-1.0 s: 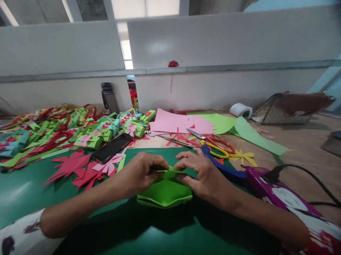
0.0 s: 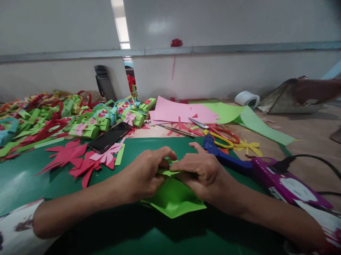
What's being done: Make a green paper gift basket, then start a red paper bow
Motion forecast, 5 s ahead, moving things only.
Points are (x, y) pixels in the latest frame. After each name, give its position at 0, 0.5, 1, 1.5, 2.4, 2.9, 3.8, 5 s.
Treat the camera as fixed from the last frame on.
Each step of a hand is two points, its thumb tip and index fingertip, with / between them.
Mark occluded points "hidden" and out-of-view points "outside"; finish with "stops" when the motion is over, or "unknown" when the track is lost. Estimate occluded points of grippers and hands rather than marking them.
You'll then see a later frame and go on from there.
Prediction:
green paper basket with handle: (173, 196) (174, 196) (173, 196) (174, 201) (168, 188) (171, 198) (177, 199) (168, 183)
left hand: (158, 177)/(176, 166) (153, 183)/(175, 175) (174, 178)/(171, 190) (173, 180)/(175, 188) (161, 166)/(169, 171) (180, 177)/(168, 191) (179, 182)/(169, 193) (150, 169)/(142, 186)
right hand: (181, 173)/(171, 177) (193, 183)/(182, 183) (196, 183)/(187, 187) (200, 185)/(190, 188) (194, 173)/(178, 168) (199, 172)/(185, 170) (188, 177)/(193, 187) (188, 170)/(206, 184)

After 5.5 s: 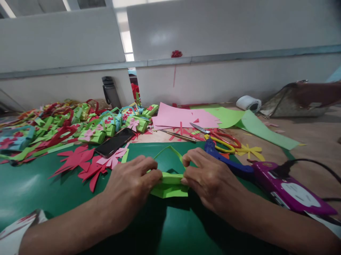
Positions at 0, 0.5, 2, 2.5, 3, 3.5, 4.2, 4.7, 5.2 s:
green paper basket with handle: (170, 184) (169, 178) (171, 185) (172, 191) (172, 192) (171, 188) (172, 193) (173, 191) (170, 188)
left hand: (155, 176)/(159, 179) (151, 180)/(156, 191) (159, 176)/(159, 187) (158, 180)/(163, 190) (165, 180)/(166, 189) (161, 177)/(164, 184) (160, 177)/(165, 188) (165, 174)/(173, 182) (152, 174)/(160, 182)
right hand: (185, 173)/(189, 184) (180, 176)/(185, 187) (184, 173)/(187, 188) (184, 178)/(186, 192) (185, 178)/(184, 191) (186, 177)/(183, 187) (183, 180)/(184, 188) (184, 179)/(182, 186) (186, 177)/(187, 188)

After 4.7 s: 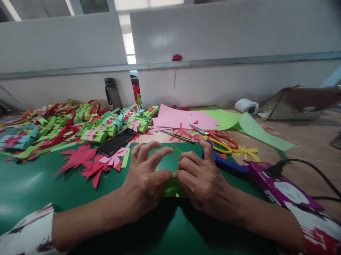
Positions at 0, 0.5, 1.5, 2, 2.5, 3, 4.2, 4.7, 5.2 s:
green paper basket with handle: (173, 187) (170, 184) (170, 178) (171, 176) (174, 178) (171, 175) (168, 172) (170, 176) (174, 177)
left hand: (166, 172)/(173, 178) (154, 171)/(161, 178) (147, 168)/(155, 174) (151, 166)/(161, 167) (158, 166)/(166, 174) (148, 165)/(156, 171) (158, 167)/(163, 173) (166, 167)/(167, 177) (170, 172)/(171, 180)
right hand: (183, 176)/(182, 183) (186, 173)/(186, 184) (189, 169)/(190, 179) (189, 166)/(190, 177) (190, 170)/(190, 180) (191, 167)/(192, 178) (188, 170)/(182, 174) (184, 173)/(179, 172) (188, 175)/(179, 179)

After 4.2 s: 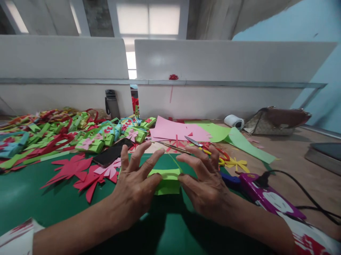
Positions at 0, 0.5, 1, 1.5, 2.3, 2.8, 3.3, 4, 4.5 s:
green paper basket with handle: (167, 181) (169, 186) (173, 186) (175, 182) (176, 192) (173, 191) (173, 191) (173, 190) (171, 183)
left hand: (158, 177)/(163, 183) (166, 177)/(167, 187) (170, 182)/(170, 190) (168, 183)/(174, 187) (173, 185)/(176, 191) (166, 180)/(171, 187) (169, 182)/(170, 189) (169, 182)/(171, 188) (158, 175)/(163, 179)
right hand: (186, 179)/(181, 184) (182, 182)/(178, 182) (187, 185)/(178, 189) (185, 181)/(180, 181) (188, 192)/(180, 194) (189, 186)/(180, 192) (189, 185)/(182, 191) (185, 184)/(183, 194) (193, 175)/(188, 185)

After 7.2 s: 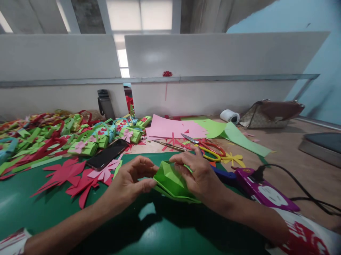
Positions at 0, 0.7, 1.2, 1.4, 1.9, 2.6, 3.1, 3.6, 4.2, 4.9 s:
green paper basket with handle: (172, 182) (163, 174) (161, 175) (161, 176) (160, 179) (165, 187) (163, 191) (163, 180) (164, 186) (160, 191)
left hand: (157, 181)/(155, 170) (149, 177)/(151, 177) (147, 174)/(146, 174) (147, 174)/(146, 175) (147, 176)/(144, 175) (147, 183)/(153, 186) (146, 182)/(142, 195) (153, 177)/(148, 186) (153, 180)/(150, 190) (146, 203)/(145, 209)
right hand: (177, 165)/(170, 165) (179, 162)/(176, 157) (185, 171)/(174, 169) (182, 173)/(172, 170) (181, 173)/(174, 174) (181, 174)/(177, 180) (182, 177)/(175, 177) (163, 198)/(166, 200) (170, 201)/(163, 211) (168, 215)/(168, 227)

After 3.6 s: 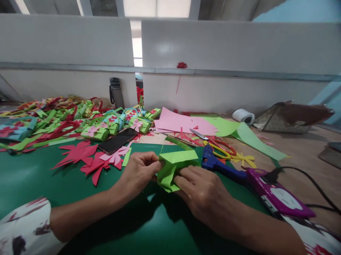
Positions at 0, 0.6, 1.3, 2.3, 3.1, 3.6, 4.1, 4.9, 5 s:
green paper basket with handle: (175, 169) (174, 175) (170, 179) (169, 175) (173, 171) (182, 168) (181, 168) (177, 177) (176, 178)
left hand: (165, 165)/(160, 172) (165, 168)/(161, 177) (155, 189)/(154, 193) (150, 183)/(155, 190) (158, 188)/(168, 184) (174, 191)/(183, 184) (186, 204)/(197, 191) unknown
right hand: (174, 185)/(176, 188) (179, 189)/(171, 198) (176, 202)/(177, 212) (175, 195)/(173, 204) (180, 197)/(171, 200) (186, 195)/(180, 200) (185, 201)/(183, 210) (211, 186)/(210, 187) (207, 194)/(208, 194)

